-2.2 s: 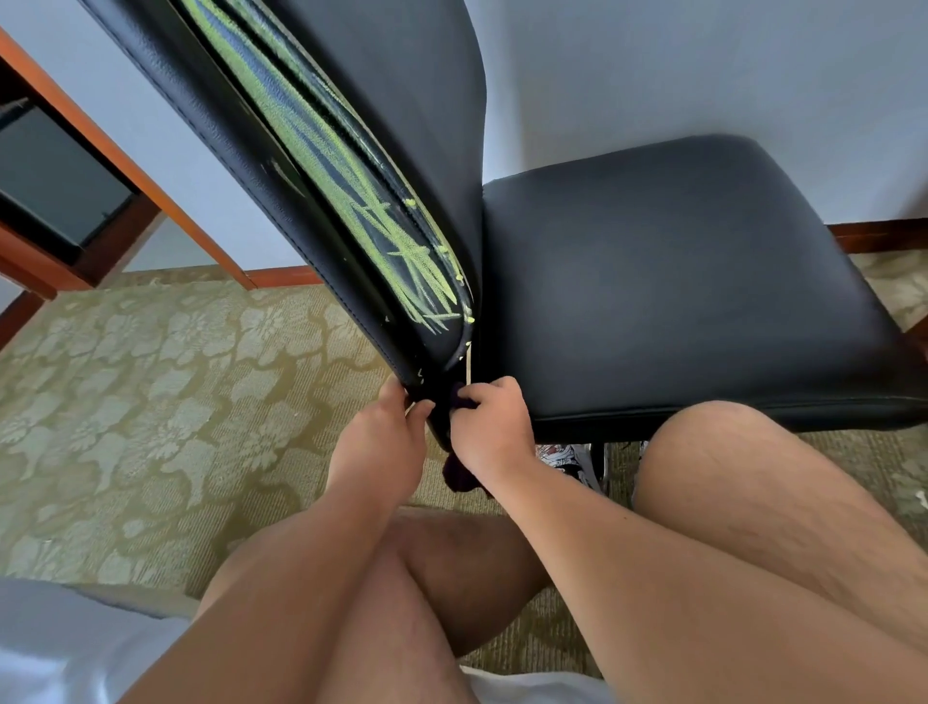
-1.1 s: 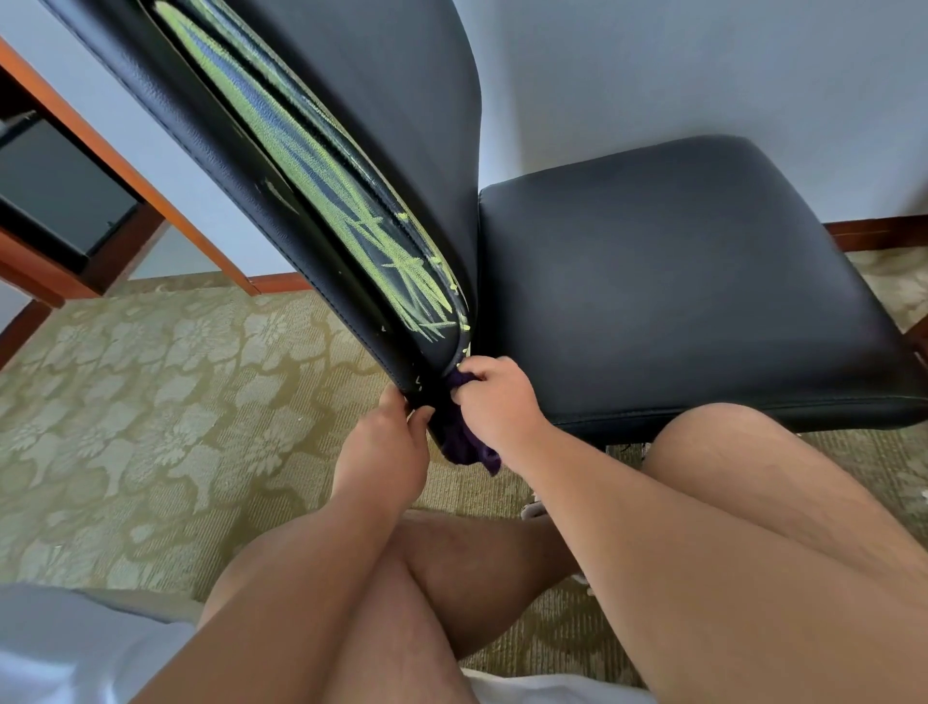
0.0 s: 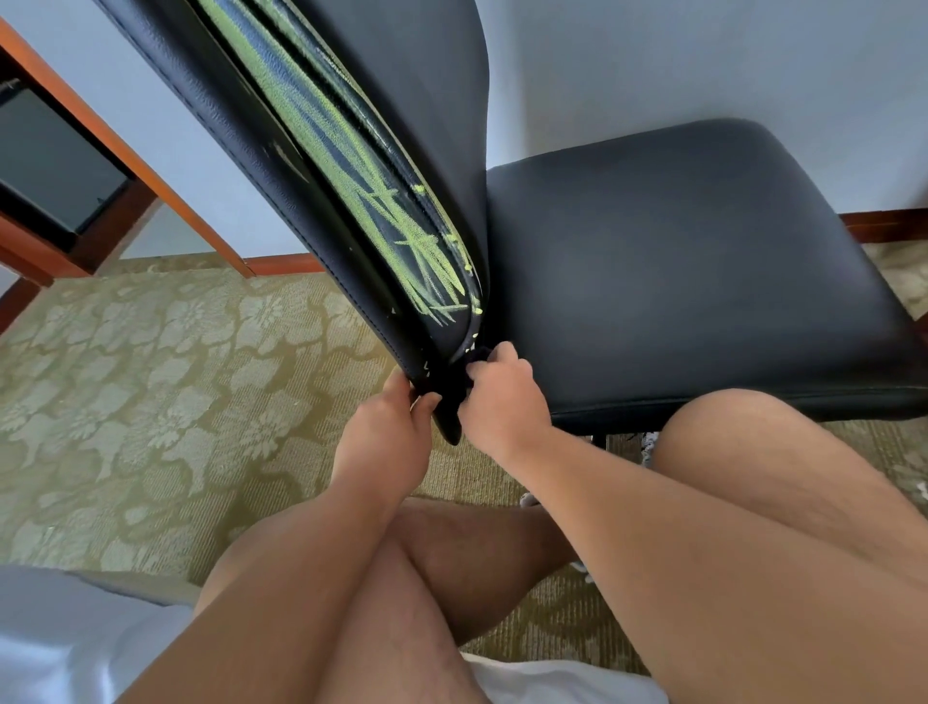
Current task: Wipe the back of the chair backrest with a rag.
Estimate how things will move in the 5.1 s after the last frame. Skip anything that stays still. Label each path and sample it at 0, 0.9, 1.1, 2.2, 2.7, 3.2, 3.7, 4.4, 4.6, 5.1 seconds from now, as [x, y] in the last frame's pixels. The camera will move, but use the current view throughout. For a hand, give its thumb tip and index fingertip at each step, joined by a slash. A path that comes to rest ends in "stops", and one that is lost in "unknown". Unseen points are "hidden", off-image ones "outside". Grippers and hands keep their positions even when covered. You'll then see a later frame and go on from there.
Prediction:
purple rag: [467, 380] [471, 390] [479, 382] [456, 420] [453, 449] [489, 485] [508, 459] [537, 425] [526, 431] [519, 447]
left hand: [429, 392]/[423, 392] [418, 418]/[429, 375] [418, 424]/[434, 375] [390, 369]/[412, 377] [401, 370]/[424, 389] [448, 382]/[437, 395] [511, 379]/[436, 431] [505, 375]/[451, 406] [504, 382]/[484, 433] [491, 367]/[444, 402]
right hand: [469, 391]/[468, 379] [470, 395]/[456, 385] [484, 384]/[466, 362] [450, 378]/[450, 358] [462, 365]/[456, 352] [490, 408]/[486, 402] [514, 439]/[505, 395] [559, 368]/[542, 360] [543, 372]/[545, 350] [529, 379]/[522, 380]

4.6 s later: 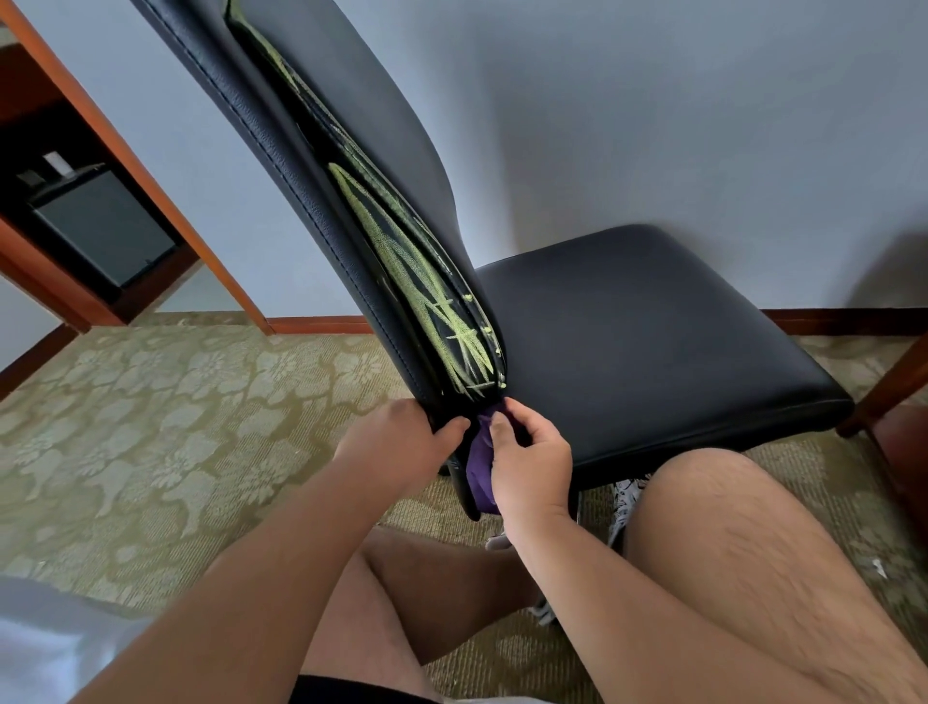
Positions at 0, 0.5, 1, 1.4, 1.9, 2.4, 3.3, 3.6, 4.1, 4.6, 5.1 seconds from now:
purple rag: [483, 462] [477, 475] [478, 454] [470, 459] [479, 423] [474, 469] [486, 440] [484, 446] [479, 440] [475, 440] [456, 408]
left hand: [465, 418]/[445, 455] [455, 406]/[420, 433] [457, 412]/[422, 442] [452, 412]/[418, 442] [455, 411]/[423, 444] [457, 411]/[427, 438] [456, 375]/[413, 413] [455, 376]/[403, 411] [457, 379]/[419, 417] [453, 382]/[420, 418] [442, 350]/[423, 401]
right hand: [498, 415]/[501, 398] [489, 420]/[482, 421] [495, 409]/[501, 398] [475, 428]/[475, 434] [489, 410]/[490, 421] [493, 408]/[494, 417] [485, 408]/[497, 409] [485, 407]/[499, 411] [486, 399]/[489, 406] [483, 395]/[483, 404] [465, 385]/[466, 378]

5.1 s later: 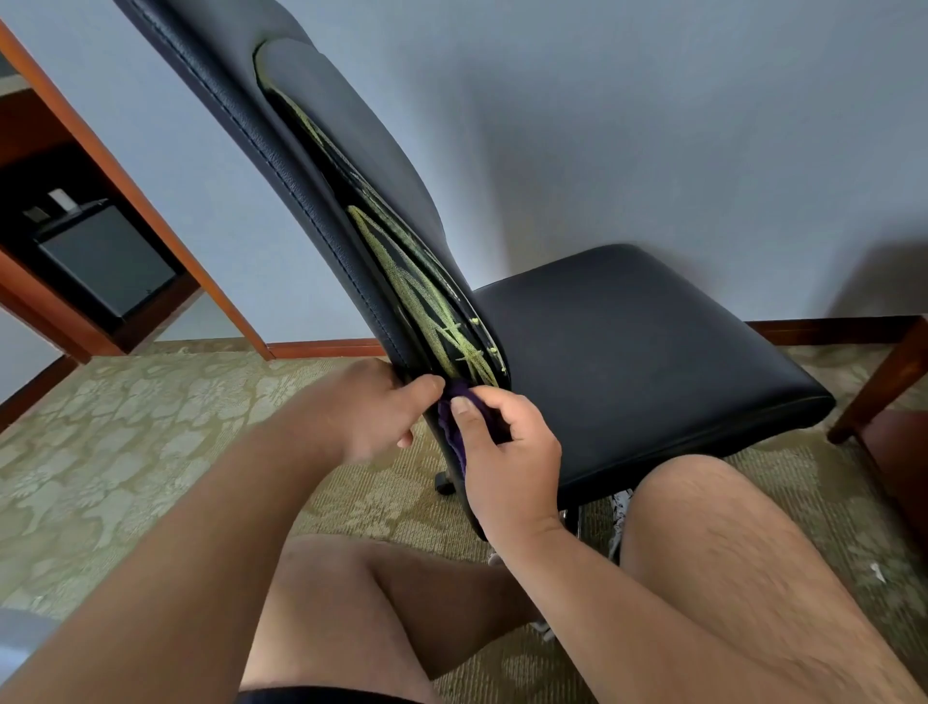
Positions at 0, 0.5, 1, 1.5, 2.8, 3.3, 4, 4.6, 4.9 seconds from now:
purple rag: [454, 422] [458, 431] [464, 431] [489, 452] [499, 414] [499, 414] [495, 394] [496, 386] [486, 366]
left hand: [439, 368]/[423, 417] [437, 380]/[416, 420] [442, 377]/[417, 418] [430, 412]/[440, 395] [417, 411]/[434, 394] [417, 411]/[432, 394] [412, 411]/[435, 392] [412, 410]/[433, 392] [420, 408]/[433, 400]
right hand: [462, 401]/[462, 394] [467, 406]/[463, 406] [474, 411]/[470, 416] [504, 427]/[501, 431] [509, 401]/[509, 395] [508, 409]/[507, 395] [503, 380]/[510, 373] [504, 381]/[504, 365] [496, 359]/[494, 343]

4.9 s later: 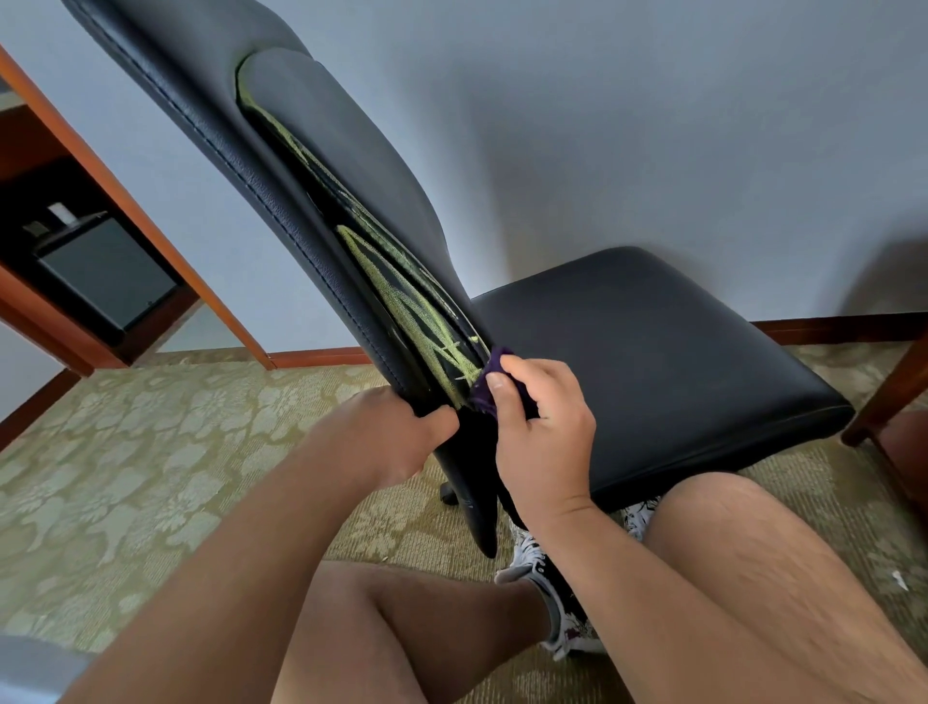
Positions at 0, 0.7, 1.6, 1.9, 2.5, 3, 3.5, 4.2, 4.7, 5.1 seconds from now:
purple rag: [490, 385] [489, 383] [485, 371] [499, 407] [477, 440] [472, 438] [467, 425] [475, 405] [463, 414] [446, 412]
left hand: [422, 429]/[435, 420] [419, 432]/[439, 415] [428, 438]/[419, 419] [410, 428]/[432, 414] [424, 427]/[442, 412] [429, 434]/[448, 409] [432, 437]/[439, 420] [432, 420]/[442, 394] [436, 422]/[390, 434] [406, 357]/[369, 388]
right hand: [500, 377]/[498, 360] [499, 371]/[499, 362] [499, 357]/[497, 353] [510, 397]/[508, 391] [482, 421]/[486, 431] [472, 398]/[474, 405] [470, 382]/[472, 387] [470, 392]/[470, 393] [466, 397]/[468, 393] [455, 396]/[447, 391]

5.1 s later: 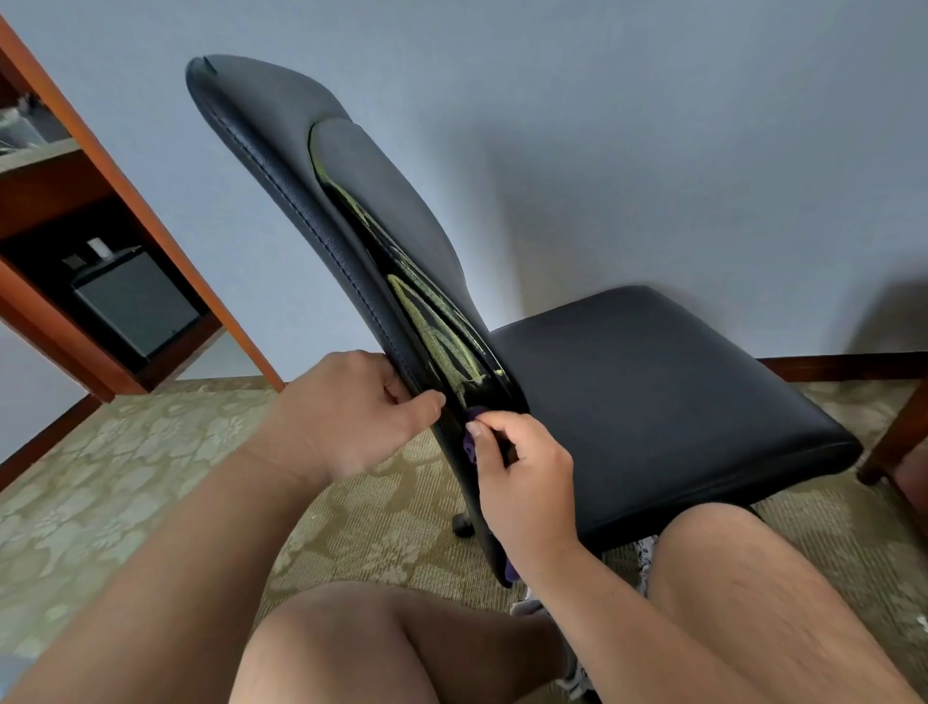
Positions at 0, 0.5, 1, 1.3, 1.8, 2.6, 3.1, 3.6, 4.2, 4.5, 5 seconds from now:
purple rag: [473, 440] [462, 425] [457, 419] [474, 438] [493, 447] [493, 460] [518, 433] [496, 400] [490, 391] [475, 359] [478, 380]
left hand: [442, 388]/[406, 416] [449, 382]/[387, 421] [447, 377]/[392, 421] [447, 376]/[402, 430] [433, 381]/[429, 421] [421, 380]/[447, 410] [441, 386]/[406, 424] [437, 384]/[428, 422] [435, 384]/[396, 415] [433, 381]/[395, 413] [427, 381]/[400, 415]
right hand: [481, 425]/[473, 420] [471, 402]/[461, 403] [467, 389]/[455, 393] [486, 415]/[476, 417] [506, 410]/[495, 409] [508, 392]/[500, 396] [551, 309]/[555, 305] [508, 400]/[505, 371] [508, 391]/[502, 365] [487, 360]/[481, 333] [480, 384]/[484, 350]

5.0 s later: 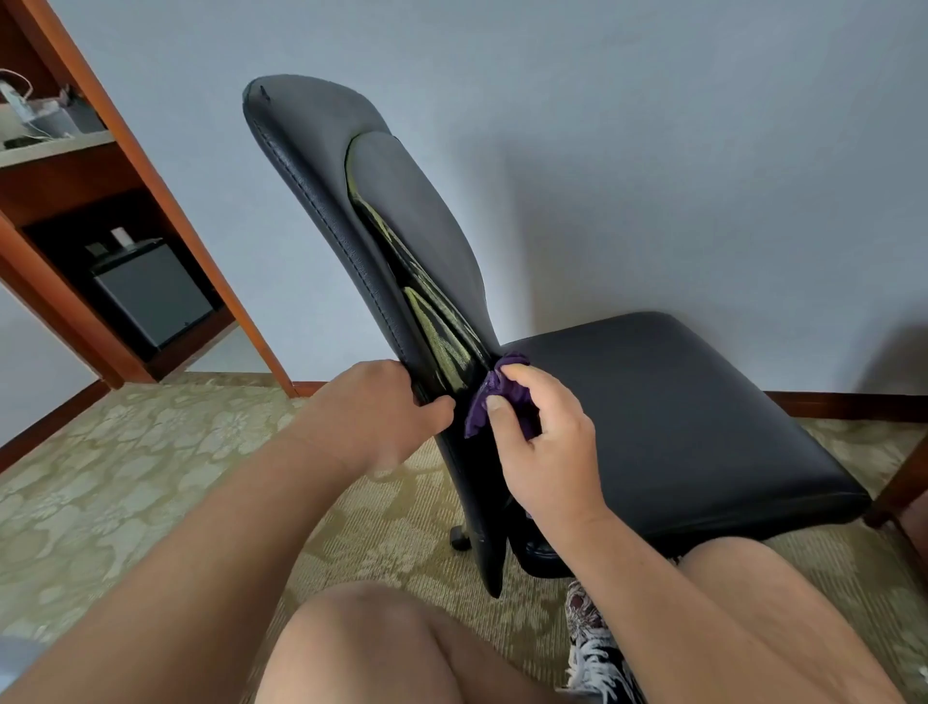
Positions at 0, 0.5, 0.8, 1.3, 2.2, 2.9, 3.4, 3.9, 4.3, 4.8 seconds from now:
purple rag: [494, 398] [478, 406] [442, 436] [442, 432] [463, 459] [490, 457] [494, 460] [489, 456] [511, 447] [495, 430]
left hand: [445, 395]/[416, 427] [416, 289]/[376, 348] [398, 318]/[414, 285] [394, 330]/[392, 309] [385, 333]/[432, 286] [424, 309]/[373, 355] [417, 306]/[369, 343] [421, 299]/[376, 348] [428, 308]/[387, 350] [431, 307]/[379, 349]
right hand: [496, 401]/[502, 369] [494, 397]/[483, 364] [459, 404]/[445, 364] [455, 392]/[443, 361] [465, 397]/[443, 375] [498, 390]/[497, 360] [495, 396]/[497, 373] [485, 369]/[484, 356] [508, 353]/[535, 343] [488, 368]/[505, 313]

